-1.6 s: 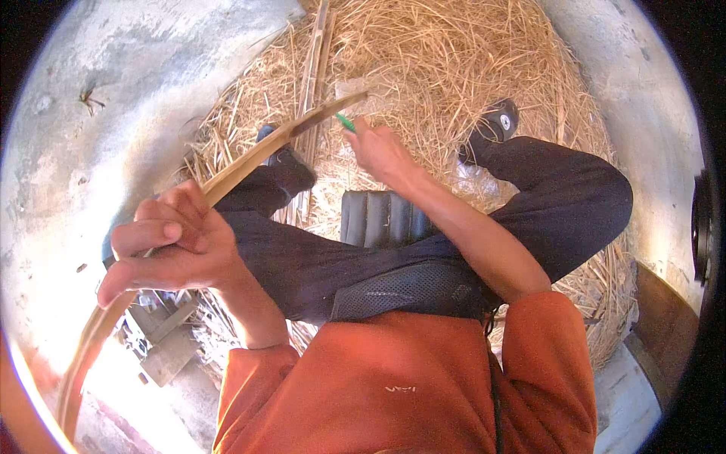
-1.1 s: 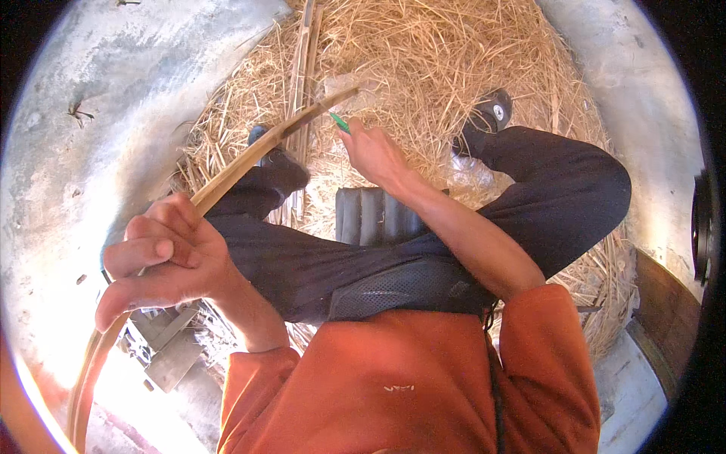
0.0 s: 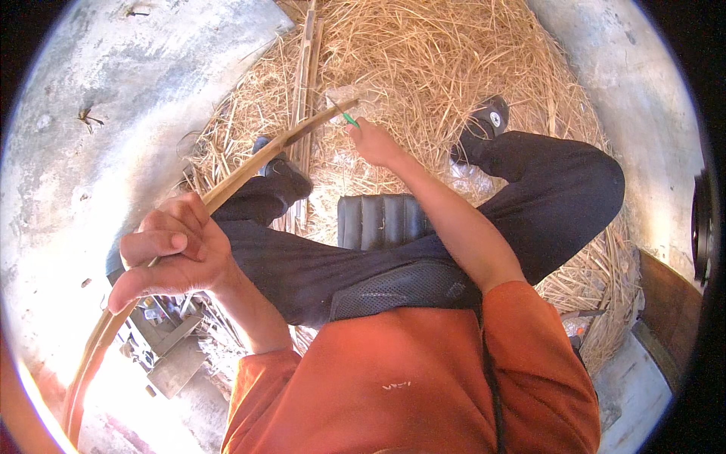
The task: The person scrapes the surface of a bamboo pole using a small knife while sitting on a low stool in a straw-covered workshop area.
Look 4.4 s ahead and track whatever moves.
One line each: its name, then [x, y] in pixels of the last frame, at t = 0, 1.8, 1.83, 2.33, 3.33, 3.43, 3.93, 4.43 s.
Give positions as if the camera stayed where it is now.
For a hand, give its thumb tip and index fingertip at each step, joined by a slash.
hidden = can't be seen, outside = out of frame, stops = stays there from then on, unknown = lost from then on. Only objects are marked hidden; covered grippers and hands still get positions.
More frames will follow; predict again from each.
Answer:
long split bamboo strip: [217, 196] [220, 188] [218, 191] [218, 190] [215, 190] [217, 190] [211, 187] [230, 205]
small green-handled knife: [348, 118] [406, 138] [401, 142] [352, 103] [392, 113] [393, 115] [374, 101] [348, 142]
left hand: [117, 313]/[166, 253] [121, 328]/[171, 254] [123, 333]/[171, 252] [115, 325]/[163, 250] [116, 317]/[163, 252] [121, 317]/[168, 252] [149, 332]/[200, 238] [133, 253]/[189, 265]
right hand: [351, 127]/[360, 129] [400, 141]/[404, 144] [399, 141]/[404, 146] [355, 106]/[366, 117] [391, 116]/[402, 119] [394, 117]/[405, 118] [380, 113]/[393, 106] [344, 147]/[359, 153]

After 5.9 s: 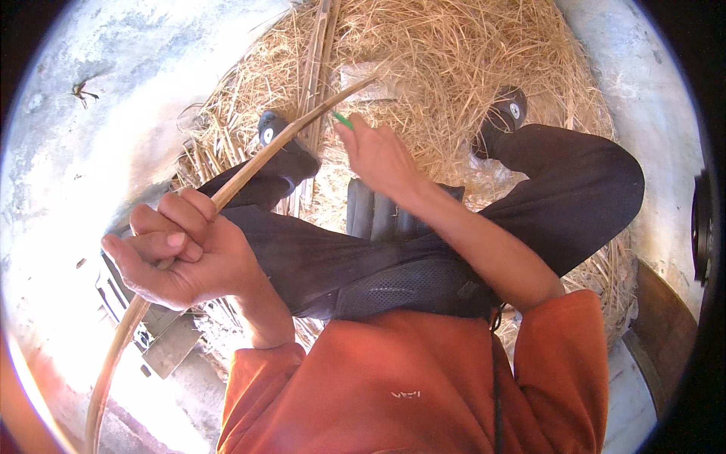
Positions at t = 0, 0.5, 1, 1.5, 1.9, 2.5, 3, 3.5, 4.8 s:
long split bamboo strip: [222, 196] [226, 201] [232, 206] [203, 202] [148, 245] [165, 250] [172, 266] [169, 317] [205, 279]
small green-handled knife: [343, 120] [340, 123] [379, 105] [351, 121] [333, 123] [316, 129] [311, 119] [309, 125] [346, 97]
left hand: [106, 245]/[168, 256] [109, 252]/[171, 269] [117, 248]/[179, 263] [103, 253]/[158, 252] [94, 393]/[53, 295] [155, 333]/[192, 218] [160, 339]/[219, 233] unknown
right hand: [341, 127]/[356, 132] [339, 133]/[353, 129] [371, 113]/[379, 110] [349, 129]/[366, 133] [330, 135]/[348, 136] [321, 146]/[335, 145] [321, 130]/[346, 127] [323, 138]/[339, 151] [351, 115]/[374, 115]

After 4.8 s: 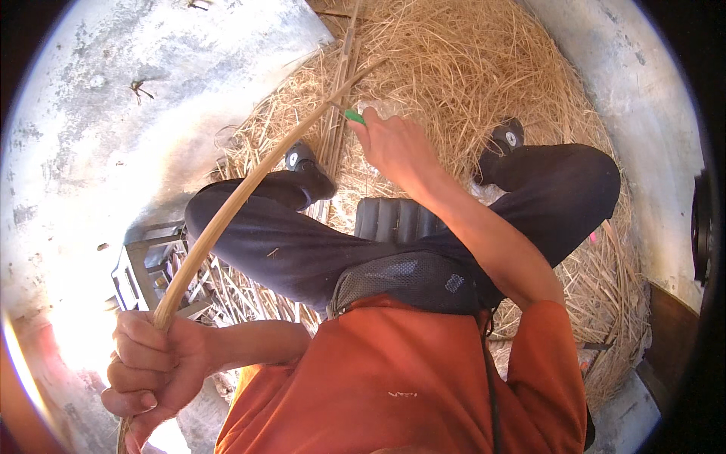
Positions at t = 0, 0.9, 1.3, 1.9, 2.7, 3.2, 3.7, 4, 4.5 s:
long split bamboo strip: [233, 204] [228, 205] [207, 216] [224, 209] [193, 212] [220, 205] [207, 194] [218, 192] [219, 177]
small green-handled knife: [353, 116] [360, 102] [357, 109] [351, 102] [386, 108] [350, 93] [420, 91] [344, 97] [357, 88]
left hand: [134, 438]/[145, 379] [118, 423]/[136, 361] [121, 409]/[138, 353] [137, 428]/[151, 372] [110, 390]/[131, 342] [131, 416]/[149, 363] [110, 384]/[131, 339] [115, 389]/[136, 344] [99, 363]/[124, 323]
right hand: [355, 128]/[374, 131] [355, 117]/[368, 108] [357, 97]/[354, 119] [361, 113]/[374, 112] [390, 118]/[395, 118] [351, 100]/[371, 101] [423, 99]/[429, 104] [343, 104]/[362, 103] [477, 118]/[484, 118]

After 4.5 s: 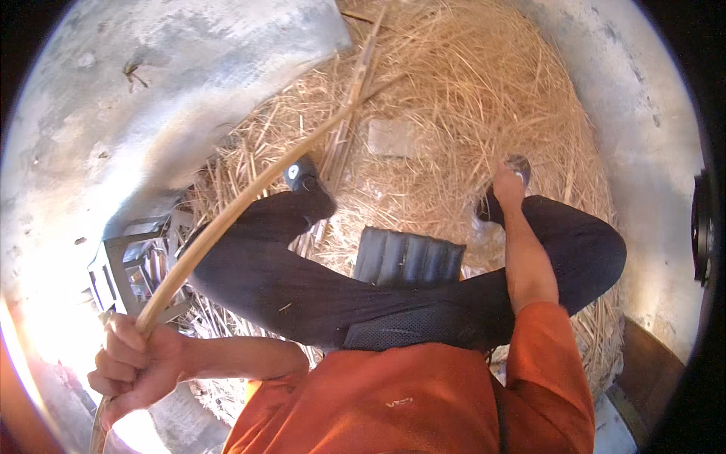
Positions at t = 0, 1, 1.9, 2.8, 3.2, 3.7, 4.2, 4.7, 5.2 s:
long split bamboo strip: [231, 212] [255, 184] [204, 315] [250, 360] [245, 312] [250, 309] [247, 301] [274, 299] [262, 291]
small green-handled knife: [383, 111] [396, 96] [311, 154] [324, 191] [330, 207] [356, 177] [382, 137] [360, 169] [330, 215]
left hand: [115, 439]/[133, 394] [97, 421]/[128, 413] outside/[185, 431] outside/[226, 444] outside/[200, 427] outside/[205, 432] outside/[204, 429] outside/[211, 434] outside/[213, 440]
right hand: [491, 154]/[496, 153] [403, 101]/[411, 100] [322, 160]/[347, 175] [389, 146]/[403, 165] [341, 222]/[361, 226] [362, 189]/[377, 198] [381, 145]/[392, 166] [407, 129]/[420, 151] [336, 230]/[358, 232]

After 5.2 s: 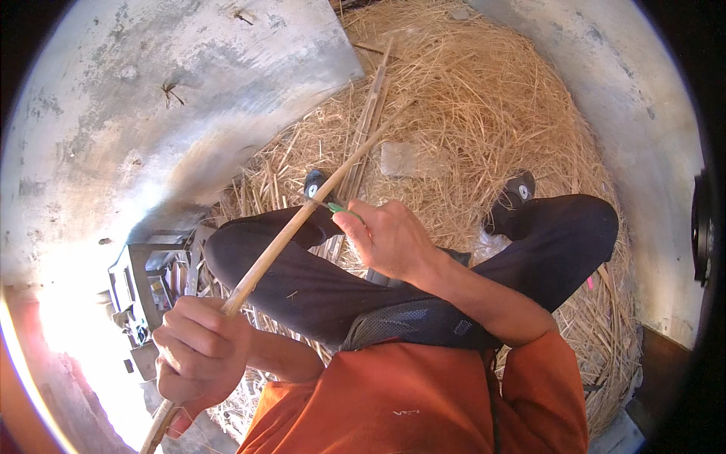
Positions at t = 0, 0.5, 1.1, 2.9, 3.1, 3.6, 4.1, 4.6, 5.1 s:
long split bamboo strip: [275, 247] [282, 252] [266, 229] [258, 214] [252, 213] [257, 218] [239, 236] [216, 259] [248, 257]
small green-handled knife: [336, 209] [352, 189] [365, 165] [401, 134] [421, 124] [395, 123] [357, 122] [315, 191] [362, 168]
left hand: [179, 422]/[208, 379] [185, 428]/[208, 377] [160, 414]/[195, 362] [133, 410]/[170, 348] [125, 398]/[160, 338] [138, 404]/[171, 347] [134, 402]/[168, 348] [137, 405]/[174, 345] [153, 436]/[195, 368]
right hand: [339, 218]/[361, 227] [357, 201]/[366, 201] [371, 171]/[384, 185] [407, 125]/[404, 157] [423, 121]/[419, 150] [439, 147]/[444, 161] [365, 130]/[372, 155] [322, 195]/[339, 203] [363, 179]/[379, 197]

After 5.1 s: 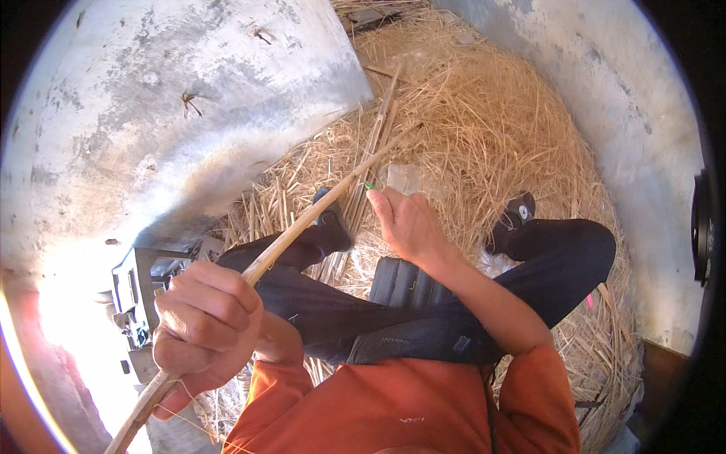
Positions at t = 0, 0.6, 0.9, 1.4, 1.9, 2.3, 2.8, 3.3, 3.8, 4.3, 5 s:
long split bamboo strip: [270, 254] [262, 258] [267, 258] [277, 244] [290, 235] [289, 242] [289, 238] [254, 241] [245, 243] [259, 233] [277, 245]
small green-handled knife: [370, 187] [373, 182] [373, 180] hidden hidden hidden hidden [371, 158] [351, 188] [378, 167] [408, 155]
left hand: [160, 413]/[211, 351] [158, 406]/[205, 344] [163, 409]/[209, 347] [161, 408]/[201, 350] [165, 408]/[207, 352] [161, 409]/[204, 353] [153, 406]/[199, 351] [141, 393]/[182, 340] [142, 376]/[179, 325] [139, 385]/[185, 333] [164, 374]/[198, 343]
right hand: [371, 197]/[385, 214] [373, 189]/[387, 199] [380, 188]/[394, 209] [394, 171]/[404, 197] [412, 162]/[421, 184] [404, 165]/[416, 189] [425, 169]/[433, 186] [373, 172]/[380, 181] [356, 194]/[368, 206] [380, 175]/[391, 190] [405, 161]/[416, 173]

